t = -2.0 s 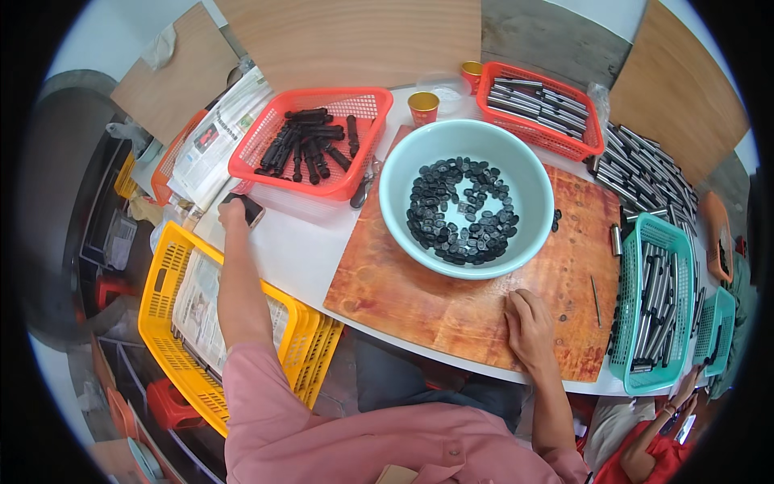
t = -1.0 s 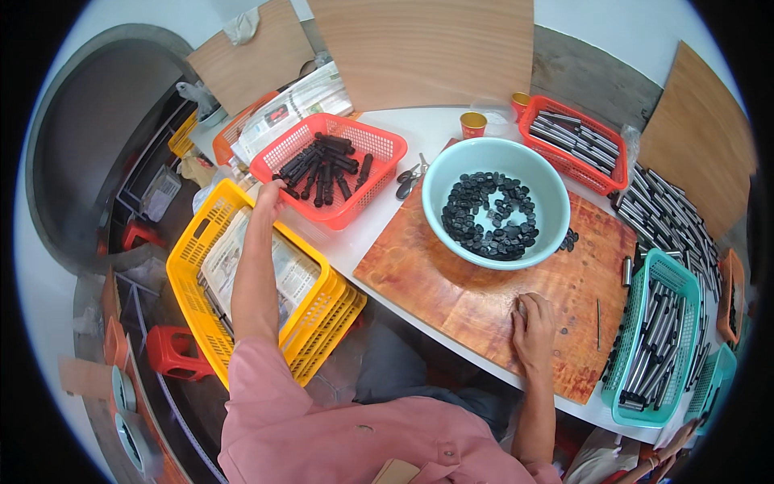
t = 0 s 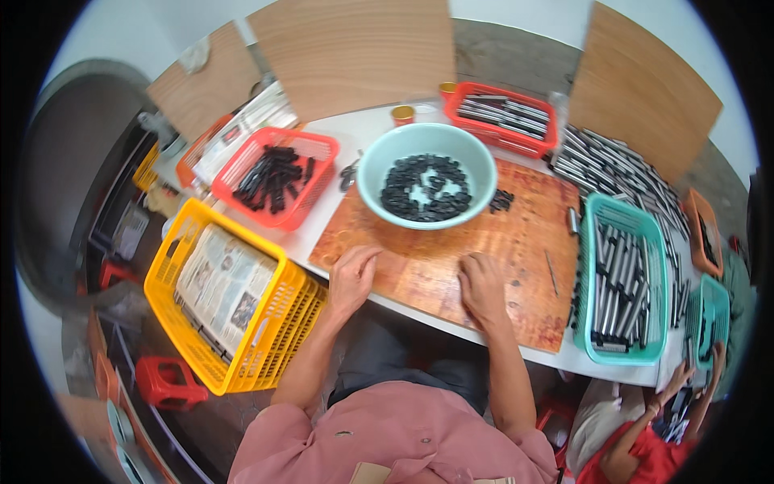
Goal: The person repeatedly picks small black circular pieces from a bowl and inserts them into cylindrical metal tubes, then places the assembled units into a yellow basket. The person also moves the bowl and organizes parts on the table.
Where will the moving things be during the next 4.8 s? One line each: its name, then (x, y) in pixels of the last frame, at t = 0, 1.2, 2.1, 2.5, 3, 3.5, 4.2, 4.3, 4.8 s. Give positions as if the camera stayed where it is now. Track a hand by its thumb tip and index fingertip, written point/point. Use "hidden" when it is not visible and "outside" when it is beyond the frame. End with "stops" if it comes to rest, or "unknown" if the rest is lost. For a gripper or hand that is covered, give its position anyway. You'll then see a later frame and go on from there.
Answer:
light blue bowl of black pieces: (427, 175) (434, 167) (438, 155) (443, 154) (429, 154) (401, 164) stops
handful of small black round pieces: hidden hidden (444, 191) (469, 189) (494, 214) (503, 207) (489, 205) (491, 205) (505, 203)
left hand: (373, 257)/(377, 250) (382, 190)/(370, 165) (396, 177)/(382, 152) (397, 173)/(386, 146) (384, 175)/(372, 153) (348, 180)/(347, 167) (446, 258)/(435, 221) (479, 257)/(471, 204) (497, 216)/(488, 174)
right hand: (467, 273)/(469, 262) (468, 271)/(468, 263) (438, 205)/(446, 183) (467, 196)/(468, 189) (488, 185)/(490, 178) (490, 227)/(521, 210) (496, 192)/(516, 183) (495, 191)/(512, 181) (511, 256)/(526, 241)

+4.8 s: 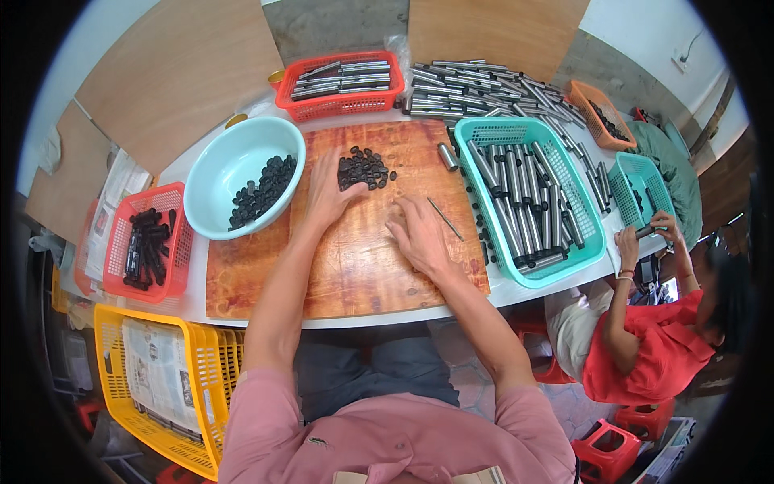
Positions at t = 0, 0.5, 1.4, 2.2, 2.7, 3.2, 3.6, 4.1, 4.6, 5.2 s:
bunch of steel tubes: hidden hidden hidden hidden hidden hidden hidden hidden (504, 155) (405, 151)
left hand: (361, 186)/(336, 148) (323, 220)/(311, 204) (316, 212)/(314, 206) (308, 212)/(308, 206) (308, 212)/(308, 206) (324, 191)/(326, 184) stops
right hand: (390, 221)/(399, 199) (382, 225)/(389, 216) unknown

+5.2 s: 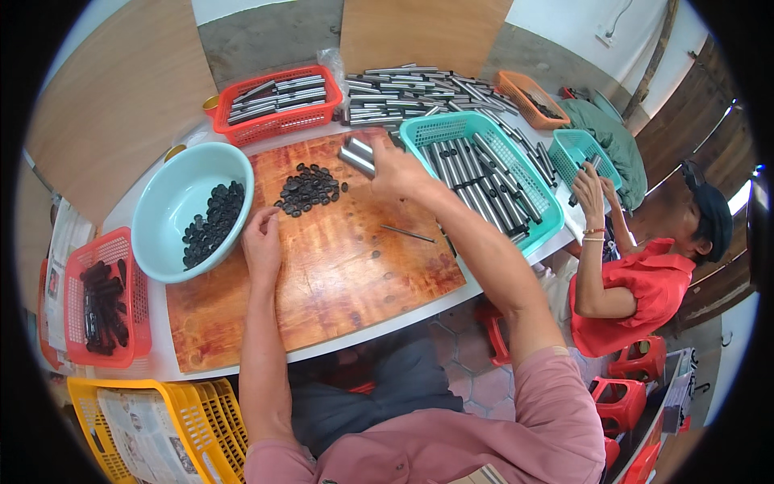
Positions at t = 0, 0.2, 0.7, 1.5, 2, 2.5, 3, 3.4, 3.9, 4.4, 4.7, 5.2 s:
bunch of steel tubes: (360, 159) (374, 177) (386, 177) (381, 191) (381, 191) (381, 191) (383, 194) (386, 185) (395, 185) stops
steel tube with black end: hidden hidden hidden (345, 191) (307, 220) (302, 226) (298, 226) (298, 226) (298, 228) (301, 227) (308, 229) (307, 230)
thin metal rod tool: (408, 234) (408, 234) (408, 234) (408, 234) (408, 234) (408, 234) (408, 234) (408, 234) (394, 232) (332, 182) (332, 203) (331, 205)
left hand: (275, 215)/(278, 209) (278, 214)/(280, 209) (279, 215)/(282, 208) (290, 212)/(291, 201) (294, 212)/(302, 200) (288, 215)/(299, 204) (285, 215)/(294, 203) (285, 214)/(293, 204) (285, 215)/(294, 204) (288, 214)/(298, 203) (294, 217)/(304, 203) (296, 215)/(305, 201)
right hand: (380, 181)/(383, 153) (384, 197)/(390, 168) (396, 196)/(397, 191) (356, 208)/(363, 197) (309, 234)/(315, 218) (318, 230)/(321, 224) (361, 208)/(356, 197) (400, 209)/(400, 206) (412, 236)/(408, 224) (333, 180)/(329, 178) (326, 205)/(321, 201) (327, 206)/(321, 203)

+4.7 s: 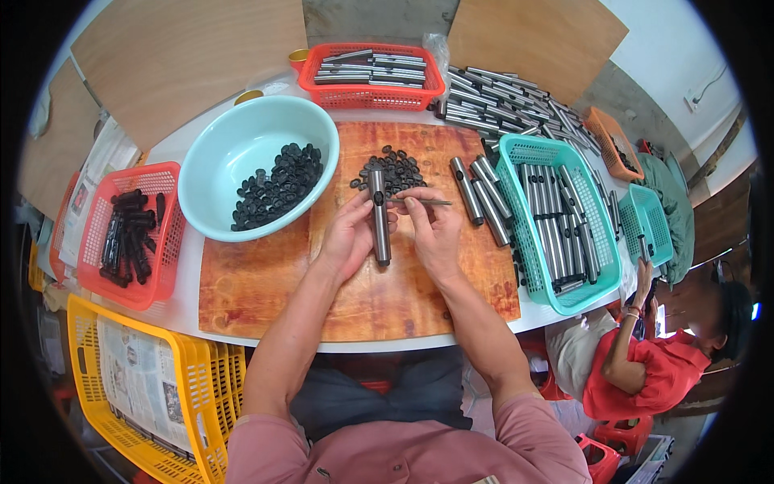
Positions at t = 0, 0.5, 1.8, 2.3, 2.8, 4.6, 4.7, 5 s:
steel tube with black end: (380, 217) (380, 218) (371, 215) (364, 213) (368, 219) (369, 214) (369, 214) (360, 214)
thin metal rod tool: (421, 201) (420, 202) (449, 188) (464, 217) (474, 237) stops
left hand: (369, 201)/(382, 188) (373, 200)/(385, 187) (366, 192)/(375, 181) (397, 218)/(383, 220) (395, 212)/(380, 232) (359, 187)/(389, 183) (359, 187)/(389, 183) (361, 192)/(374, 191)
right hand: (410, 199)/(406, 194) (410, 200)/(404, 195) (428, 189)/(429, 184) (429, 221)/(433, 212) (407, 209)/(408, 203) (411, 216)/(413, 212) stops

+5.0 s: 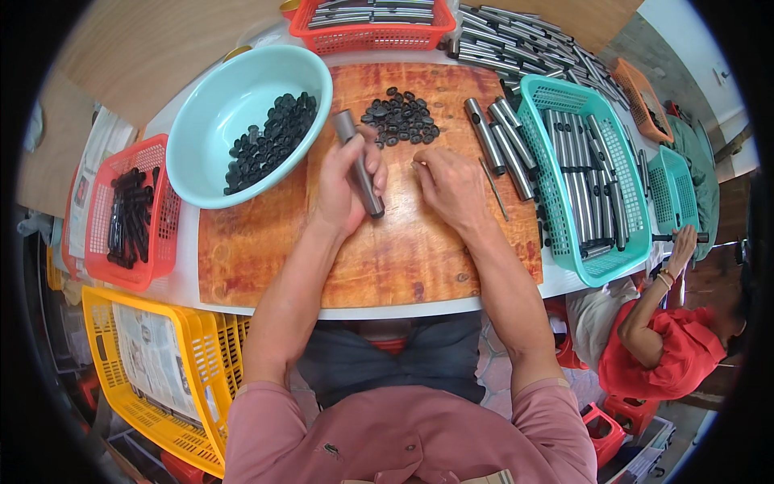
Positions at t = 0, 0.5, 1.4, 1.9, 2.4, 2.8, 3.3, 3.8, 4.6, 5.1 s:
steel tube with black end: (359, 165) (348, 166) (344, 168) (343, 164) (376, 177) (380, 170) (378, 168) (381, 166) stops
left hand: (358, 140)/(374, 138) (389, 163)/(370, 178) (380, 148)/(370, 169) (377, 141)/(365, 169) (342, 117)/(382, 132) (353, 121)/(383, 126) (351, 118)/(381, 122) (362, 124)/(387, 119) (365, 124)/(388, 120) (374, 129)/(389, 123)
right hand: (421, 166)/(423, 161) (419, 163)/(424, 160) (412, 164)/(418, 160) (418, 162)/(421, 162) (423, 154)/(427, 146) (416, 138)/(422, 130) (427, 145)/(432, 136) (424, 141)/(428, 137) (429, 155)/(429, 143) (431, 159)/(431, 142)

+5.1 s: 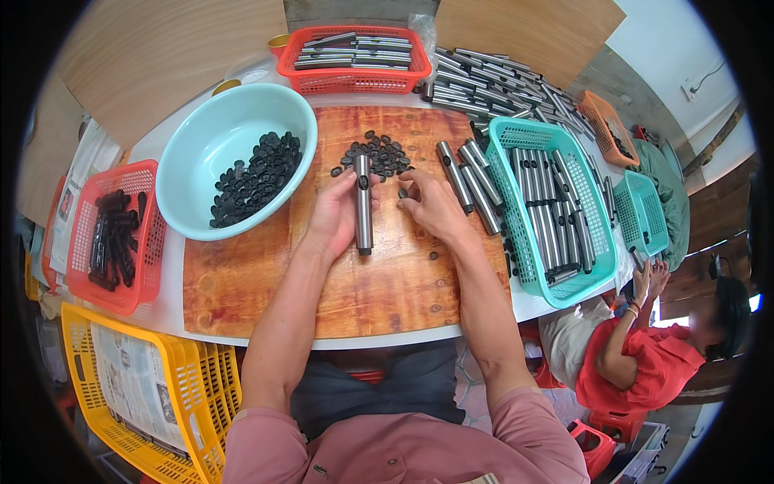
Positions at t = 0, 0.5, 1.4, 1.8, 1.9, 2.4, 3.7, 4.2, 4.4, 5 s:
steel tube with black end: (363, 204) (370, 205) (377, 209) (373, 206) (367, 207) (367, 205) (372, 216) (384, 193) (376, 197) (365, 214)
small black round piece: (403, 194) (399, 181) (383, 187) hidden hidden hidden hidden hidden hidden hidden
left hand: (354, 171)/(368, 165) (361, 177)/(376, 169) (377, 183)/(387, 169) (368, 175)/(386, 172) (365, 174)/(385, 175) (352, 172)/(375, 178) (385, 187)/(393, 192) (390, 199)/(395, 193) (382, 205)/(382, 189) (363, 230)/(365, 204)
right hand: (406, 199)/(406, 183) (402, 192)/(404, 175) (389, 198)/(390, 182) (397, 195)/(399, 176) (407, 232)/(406, 214) (402, 478)/(378, 483) (389, 172)/(388, 162) (399, 170)/(400, 151) (390, 176)/(388, 163) (379, 208)/(368, 189)

